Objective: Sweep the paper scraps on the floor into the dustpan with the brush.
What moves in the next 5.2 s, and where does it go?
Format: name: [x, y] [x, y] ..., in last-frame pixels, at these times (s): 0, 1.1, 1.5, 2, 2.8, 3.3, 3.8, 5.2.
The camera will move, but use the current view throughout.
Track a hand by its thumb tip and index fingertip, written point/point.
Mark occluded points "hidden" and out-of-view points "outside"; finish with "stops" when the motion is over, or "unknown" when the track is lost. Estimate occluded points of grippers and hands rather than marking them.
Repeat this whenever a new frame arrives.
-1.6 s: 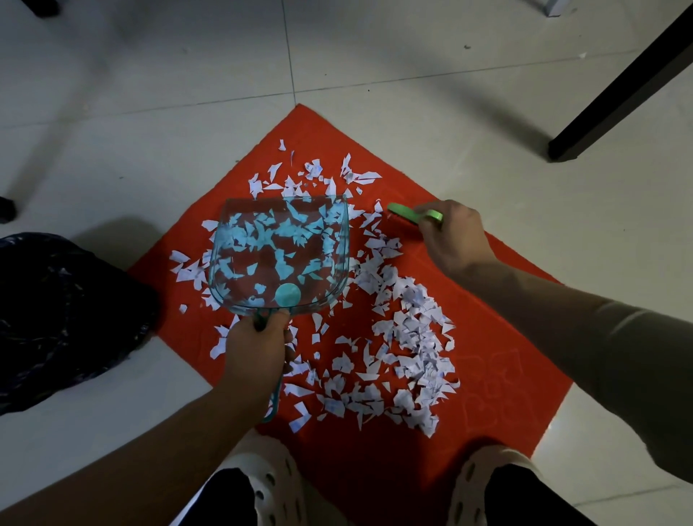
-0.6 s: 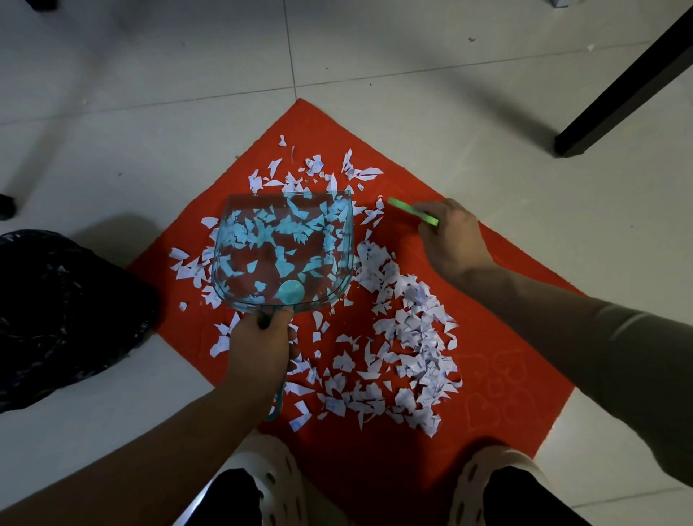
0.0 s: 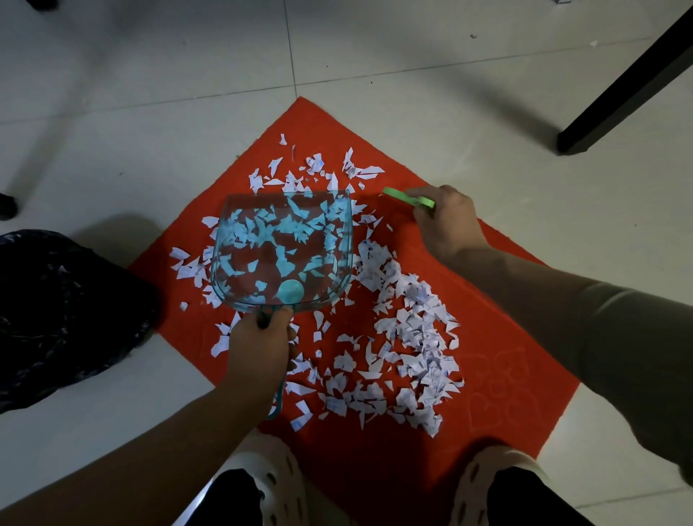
translucent teal dustpan: [283, 253] [281, 255] [284, 257] [285, 257] [295, 257] [296, 259] [297, 259] [282, 263]
green hand brush: [405, 198] [409, 219] [405, 230] [402, 232] [490, 251] [478, 255] [470, 259] [420, 251]
left hand: [285, 305]/[293, 319] [285, 306]/[293, 322] [288, 309]/[296, 326] [287, 310]/[295, 327] [300, 309]/[307, 328] [300, 310]/[307, 327] [300, 311]/[307, 328] [285, 317]/[292, 334]
right hand: [422, 200]/[410, 187] [422, 226]/[410, 209] [418, 239]/[404, 222] [415, 239]/[403, 228] [498, 259]/[492, 250] [494, 261]/[482, 250] [482, 265]/[471, 257] [432, 259]/[419, 241]

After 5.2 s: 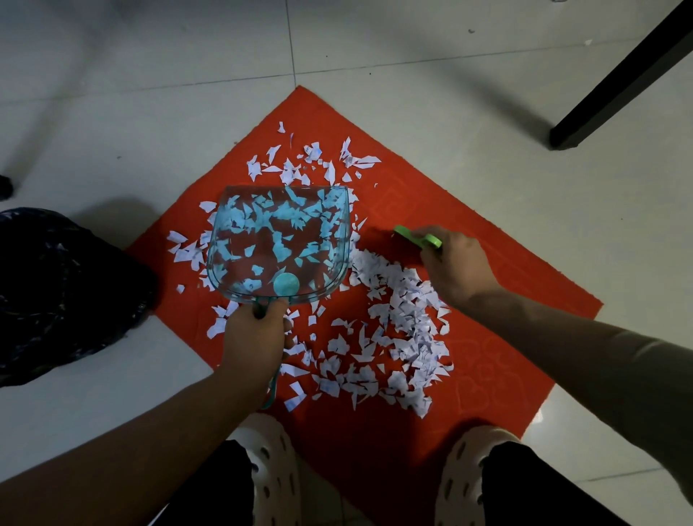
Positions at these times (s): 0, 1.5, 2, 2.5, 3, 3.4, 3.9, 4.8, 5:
translucent teal dustpan: [279, 245] [253, 308] [235, 318] [218, 323] [214, 320] [205, 321] [200, 319] [190, 321] [186, 319]
green hand brush: [414, 237] [360, 404] [343, 402] [329, 390] [321, 380] [320, 353] [313, 348] [281, 406] [285, 370]
left hand: [281, 298]/[288, 314] [251, 361]/[262, 377] [237, 373]/[250, 387] [225, 376]/[239, 393] [221, 373]/[231, 389] [217, 375]/[224, 388] [211, 373]/[221, 384] [205, 374]/[214, 390] [200, 372]/[211, 387]
right hand: [425, 245]/[413, 229] [360, 380]/[351, 387] [350, 380]/[338, 383] [340, 372]/[325, 372] [332, 364]/[319, 362] [335, 340]/[320, 339] [326, 336]/[311, 331] [289, 384]/[273, 386] [296, 357]/[284, 352]

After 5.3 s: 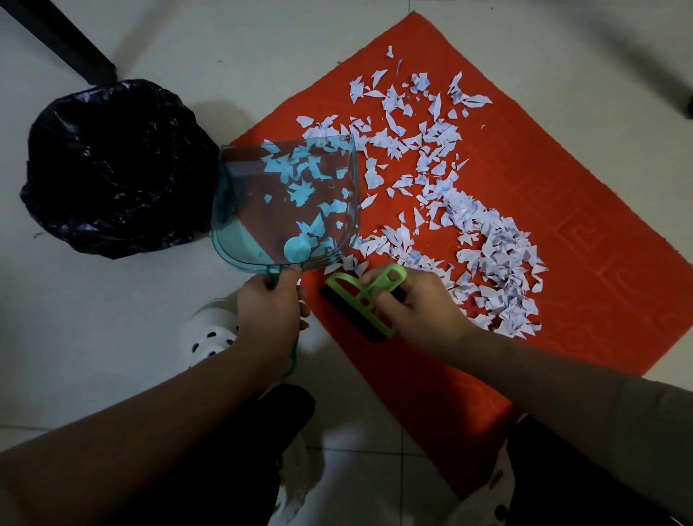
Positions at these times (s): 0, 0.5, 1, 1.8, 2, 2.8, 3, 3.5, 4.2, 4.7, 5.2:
translucent teal dustpan: [286, 206] [279, 201] [276, 199] [269, 194] [263, 192] [253, 176] [254, 178] [257, 178] [277, 188] [285, 190] [288, 191]
green hand brush: [363, 300] [363, 284] [370, 276] [331, 295] [352, 255] [319, 263] [333, 249] [341, 236] [401, 223] [406, 226] [400, 235]
left hand: [292, 264]/[299, 279] [284, 260]/[295, 275] [279, 259]/[292, 276] [267, 255]/[283, 271] [263, 253]/[280, 269] [251, 244]/[268, 259] [254, 245]/[271, 260] [255, 245]/[272, 260] [276, 255]/[289, 272] [285, 259]/[297, 274] [286, 258]/[300, 275]
right hand: [376, 284]/[360, 280] [377, 265]/[361, 263] [381, 259]/[367, 257] [338, 276]/[328, 274] [364, 241]/[353, 236] [335, 241]/[327, 238] [350, 226]/[345, 225] [356, 214]/[349, 210] [419, 206]/[410, 203] [422, 208]/[413, 206] [414, 217]/[405, 215]

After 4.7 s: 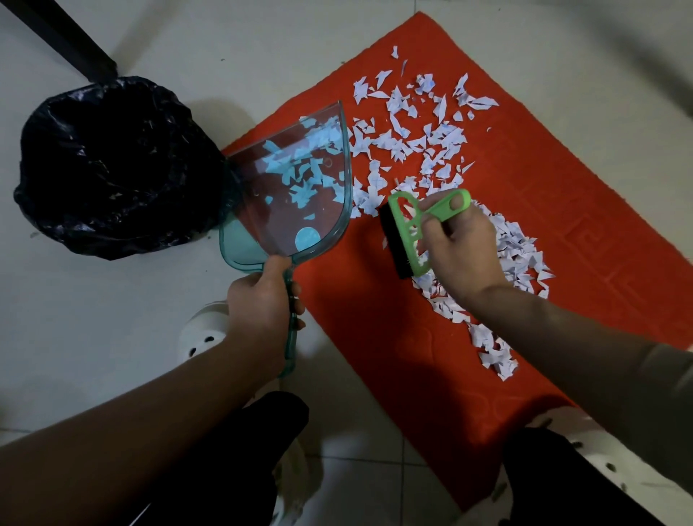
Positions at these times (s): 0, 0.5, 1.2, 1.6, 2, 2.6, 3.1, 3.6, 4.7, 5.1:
translucent teal dustpan: [287, 192] [290, 193] [286, 195] [291, 170] [280, 156] [265, 156] [261, 165] [277, 213] [291, 303] [302, 339]
green hand brush: [410, 230] [404, 240] [395, 240] [371, 232] [383, 212] [358, 217] [365, 213] [384, 212] [336, 197] [288, 191]
left hand: [285, 262]/[298, 278] [287, 262]/[301, 279] [284, 262]/[298, 280] [282, 240]/[290, 266] [265, 225]/[276, 249] [248, 227]/[265, 245] [242, 234]/[260, 256] [228, 272]/[234, 314] [220, 314]/[189, 350] [237, 324]/[199, 345]
right hand: [426, 212]/[417, 210] [418, 222]/[410, 219] [408, 220]/[399, 217] [389, 211]/[380, 210] [401, 194]/[391, 192] [375, 201]/[366, 196] [382, 197]/[373, 194] [411, 195]/[399, 189] [352, 176]/[340, 177] [305, 169]/[295, 170]

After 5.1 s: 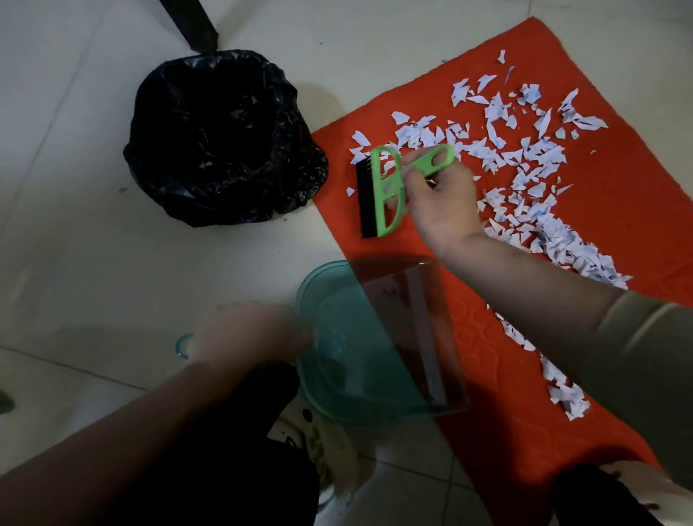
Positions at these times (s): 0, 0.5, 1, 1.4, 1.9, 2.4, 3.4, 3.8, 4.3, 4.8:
translucent teal dustpan: [377, 341] [398, 337] [388, 332] [395, 331] [394, 328] [395, 326] [394, 317] [389, 310] stops
green hand brush: [388, 189] [418, 192] [438, 189] [450, 190] [458, 190] [454, 190] [455, 170] [474, 174] [489, 176] [495, 169]
left hand: [315, 314]/[276, 328] [337, 309]/[294, 327] [325, 314]/[285, 332] [333, 314]/[295, 335] [331, 311]/[294, 334] [329, 309]/[293, 334] [329, 306]/[292, 332] [325, 303]/[288, 331] stops
right hand: [411, 169]/[400, 169] [438, 171]/[430, 168] [461, 169]/[450, 166] [477, 165]/[466, 164] [487, 174]/[477, 168] [483, 178]/[475, 171] [470, 173]/[468, 165] [494, 170]/[487, 160] [521, 149]/[512, 154] [528, 145]/[516, 149]

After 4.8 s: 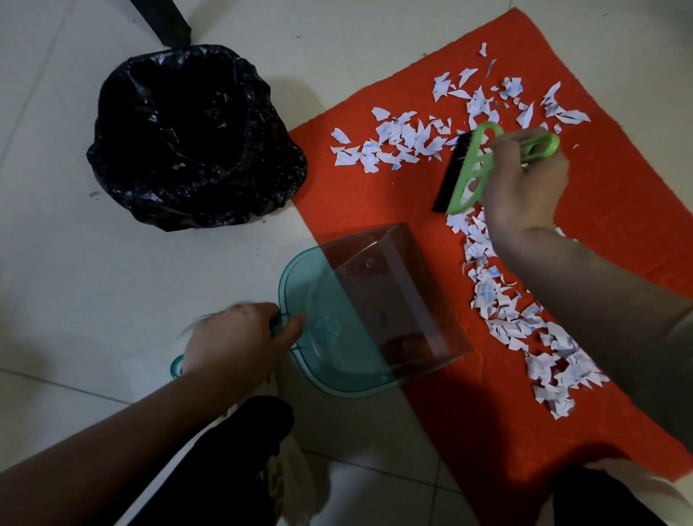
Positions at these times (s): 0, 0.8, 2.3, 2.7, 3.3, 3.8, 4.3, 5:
translucent teal dustpan: [369, 311] [361, 293] [372, 288] stops
green hand brush: [474, 166] [340, 148] [395, 158] [365, 150] [402, 156] [375, 118] [394, 127] [391, 123]
left hand: [303, 306]/[265, 338] [294, 287]/[257, 316] [308, 283]/[271, 312] [308, 281]/[270, 309] stops
right hand: [507, 140]/[496, 145] [364, 135]/[353, 129] [424, 139]/[415, 137] [389, 138]/[380, 132] [429, 140]/[419, 137] [397, 110]/[394, 102] [417, 109]/[411, 110] [411, 115]/[406, 108]

